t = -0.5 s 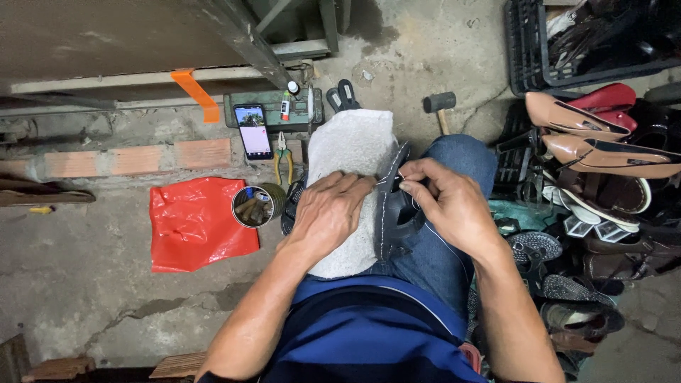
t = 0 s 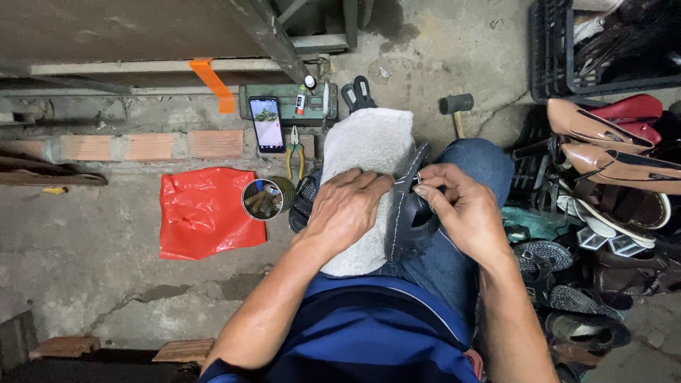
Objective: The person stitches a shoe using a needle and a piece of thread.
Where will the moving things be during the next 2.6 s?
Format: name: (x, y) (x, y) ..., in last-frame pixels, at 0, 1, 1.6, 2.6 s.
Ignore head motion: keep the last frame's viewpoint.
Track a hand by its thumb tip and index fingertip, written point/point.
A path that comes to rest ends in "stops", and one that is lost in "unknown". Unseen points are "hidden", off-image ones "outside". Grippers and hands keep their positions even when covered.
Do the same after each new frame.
stitching needle (awl): (397, 182) (396, 179) (387, 187) (348, 219)
white thread: (415, 179) (419, 178) (412, 181) (387, 199)
left hand: (380, 189)/(389, 191) (380, 188)/(385, 191) (398, 193)/(376, 194) (372, 232)/(343, 223)
right hand: (421, 192)/(420, 176) (427, 189)/(423, 168) (429, 190)/(429, 163) (420, 195)/(422, 190)

